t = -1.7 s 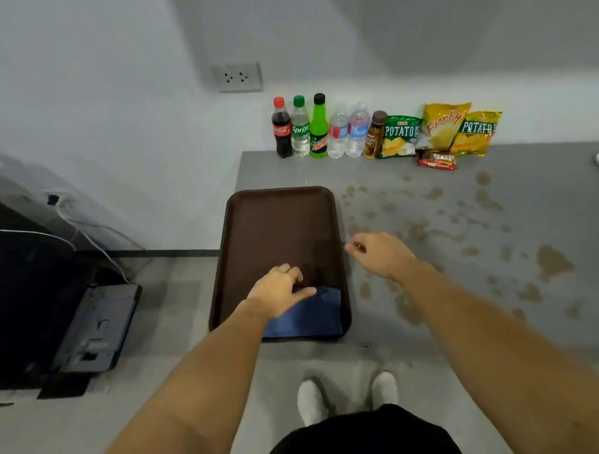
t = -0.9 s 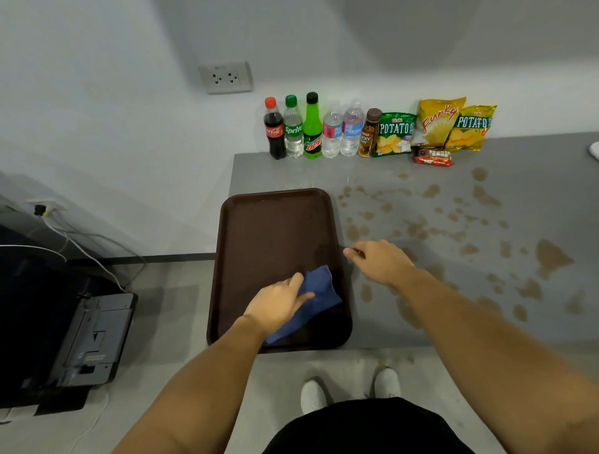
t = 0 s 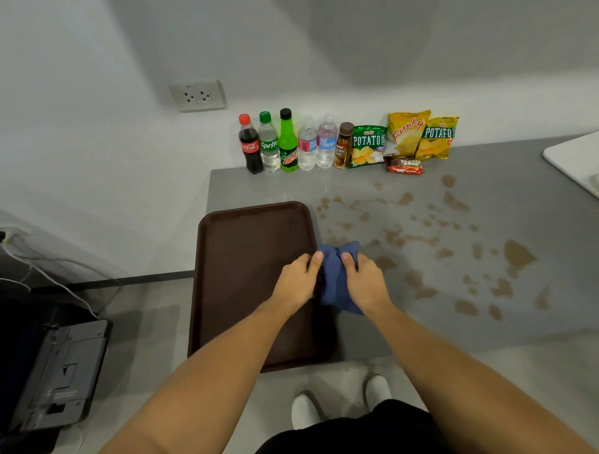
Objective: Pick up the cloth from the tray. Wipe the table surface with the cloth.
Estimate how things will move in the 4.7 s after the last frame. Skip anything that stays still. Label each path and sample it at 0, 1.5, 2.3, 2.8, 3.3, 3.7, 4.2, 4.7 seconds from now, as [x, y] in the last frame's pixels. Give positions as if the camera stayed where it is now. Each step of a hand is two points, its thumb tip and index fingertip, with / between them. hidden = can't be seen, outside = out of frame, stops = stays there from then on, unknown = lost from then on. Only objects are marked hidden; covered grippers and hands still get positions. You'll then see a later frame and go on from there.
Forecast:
blue cloth: [337, 277] [358, 289] [394, 302] [425, 274] [406, 285] [452, 272] [449, 273] [477, 285]
left hand: [318, 253]/[318, 272] [326, 259]/[316, 277] [347, 262]/[340, 282] [367, 270]/[356, 283] [381, 278]/[372, 284] [405, 289]/[394, 274] [411, 291]/[399, 267] [410, 290]/[399, 266]
right hand: [346, 254]/[346, 272] [344, 296]/[344, 269] [374, 306]/[380, 280] [405, 276]/[412, 253] [388, 291]/[392, 266] [434, 274]/[437, 252] [432, 280]/[429, 255] [454, 286]/[465, 266]

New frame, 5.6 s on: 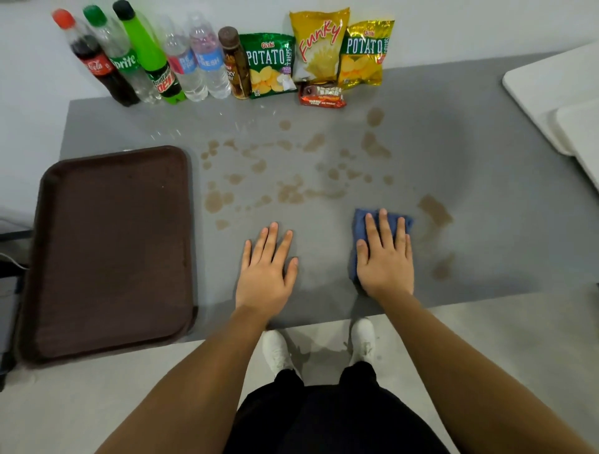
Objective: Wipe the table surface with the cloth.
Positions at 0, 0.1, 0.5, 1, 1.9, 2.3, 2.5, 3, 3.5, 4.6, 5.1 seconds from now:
blue cloth: [382, 244] [380, 239] [421, 242] [427, 219] [422, 245] [365, 270] [357, 243] [340, 272] [285, 270] [222, 247] [250, 243]
left hand: [292, 259]/[286, 232] [284, 262]/[279, 234] [284, 261]/[279, 233] [285, 260]/[278, 232] [284, 261]/[278, 232] [284, 260]/[277, 232] [283, 261]/[278, 232] [271, 259]/[263, 239] [271, 254]/[267, 239] [243, 235]/[218, 216] [269, 239]/[256, 214]
right hand: [362, 241]/[373, 216] [362, 236]/[369, 211] [401, 239]/[416, 218] [407, 221]/[416, 196] [399, 244]/[412, 219] [342, 271]/[355, 242] [337, 245]/[346, 218] [321, 276]/[329, 245] [292, 248]/[295, 229] [334, 232]/[351, 206] [333, 233]/[350, 206]

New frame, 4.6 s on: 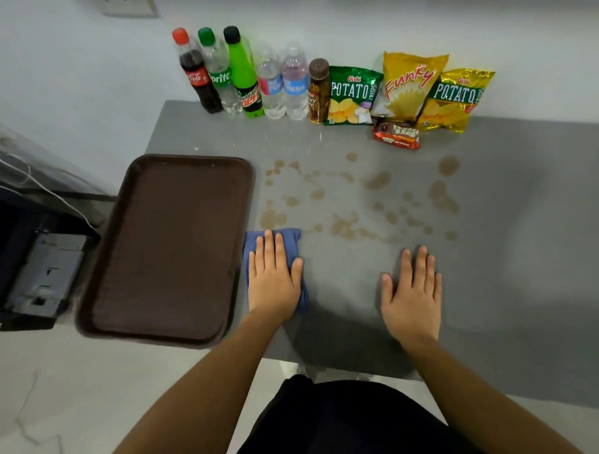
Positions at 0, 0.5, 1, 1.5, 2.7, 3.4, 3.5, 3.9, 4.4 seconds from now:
blue cloth: [274, 268] [302, 269] [283, 228] [293, 256] [278, 202] [292, 226] [287, 217] [305, 178] [294, 209]
left hand: [297, 261]/[276, 236] [322, 271]/[313, 242] [302, 222]/[291, 199] [311, 255]/[302, 228] [296, 195]/[281, 174] [309, 222]/[297, 198] [304, 212]/[291, 188] [323, 173]/[315, 150] [310, 206]/[301, 181]

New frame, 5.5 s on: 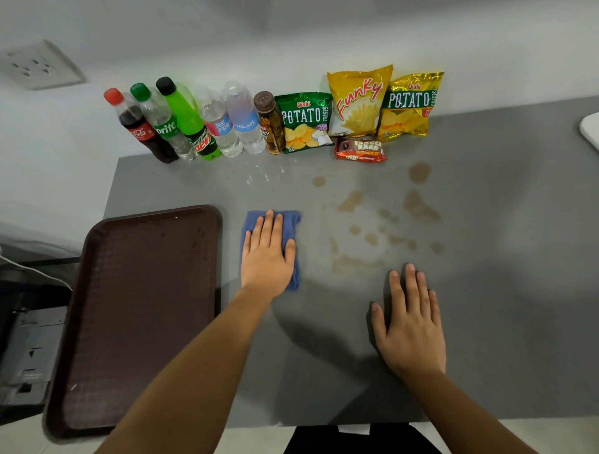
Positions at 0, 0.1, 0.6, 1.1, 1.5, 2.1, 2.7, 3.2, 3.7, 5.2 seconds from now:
blue cloth: [271, 249] [280, 240] [333, 271] [334, 269] [377, 246] [360, 246] [394, 263] [425, 209] [407, 204] [365, 238]
left hand: [288, 241]/[275, 216] [295, 232]/[282, 208] [353, 262]/[340, 233] [292, 266]/[281, 242] stops
right hand: [379, 306]/[400, 273] [379, 306]/[400, 273] [391, 301]/[398, 275] [306, 264]/[318, 235] [356, 250]/[363, 223] [339, 251]/[341, 222] [368, 262]/[380, 235] [400, 211]/[410, 188] [383, 205]/[393, 181] [340, 237]/[346, 209]

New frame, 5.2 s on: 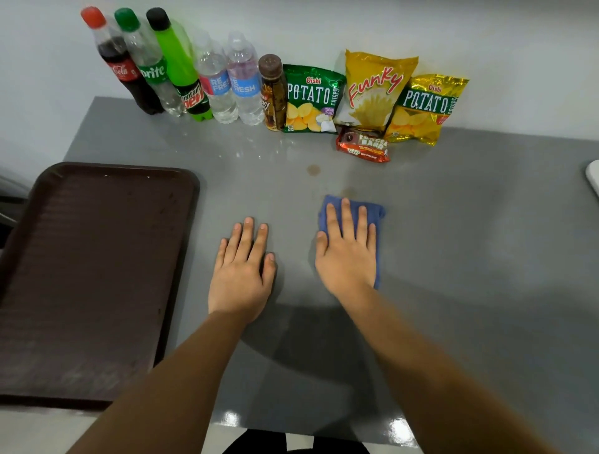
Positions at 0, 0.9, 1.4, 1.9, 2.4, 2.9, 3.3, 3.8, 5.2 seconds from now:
blue cloth: [350, 240] [313, 196] [312, 230] [376, 200] [333, 305] [423, 311] [352, 344] [435, 331] [256, 329]
left hand: [266, 256]/[260, 225] [266, 255]/[260, 225] [266, 255]/[259, 226] [266, 255]/[259, 225] [267, 255]/[260, 226] [265, 277]/[255, 262] [272, 292]/[257, 301] [266, 304]/[252, 316] [195, 309]/[190, 322]
right hand: [325, 233]/[336, 206] [289, 191]/[298, 166] [287, 223]/[301, 196] [351, 196]/[367, 175] [304, 301]/[317, 268] [392, 310]/[412, 281] [322, 340]/[337, 303] [404, 327]/[427, 295] [223, 342]/[225, 302]

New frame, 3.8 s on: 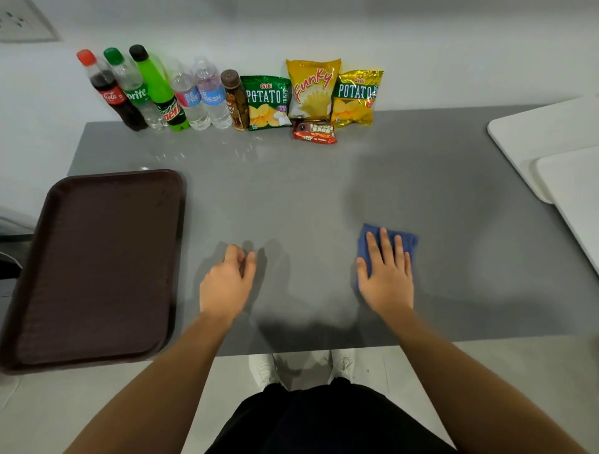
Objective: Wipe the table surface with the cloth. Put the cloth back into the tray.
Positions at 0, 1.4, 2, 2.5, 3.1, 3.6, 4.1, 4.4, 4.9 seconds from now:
blue cloth: [386, 260] [247, 281] [267, 294] [214, 260] [247, 255] [243, 267] [221, 272] [171, 290] [103, 332]
left hand: [252, 255]/[241, 267] [196, 264]/[194, 276] [164, 269]/[165, 279] [161, 267]/[162, 276] [167, 275]/[166, 287] [195, 274]/[196, 277] [192, 258]/[215, 262] [151, 272]/[175, 279] [75, 315]/[79, 324]
right hand: [363, 262]/[376, 235] [222, 294]/[219, 265] [248, 307]/[252, 276] [193, 264]/[197, 236] [238, 244]/[248, 226] [246, 247]/[260, 242] [216, 259]/[227, 262] [162, 273]/[168, 269] [123, 320]/[144, 302]

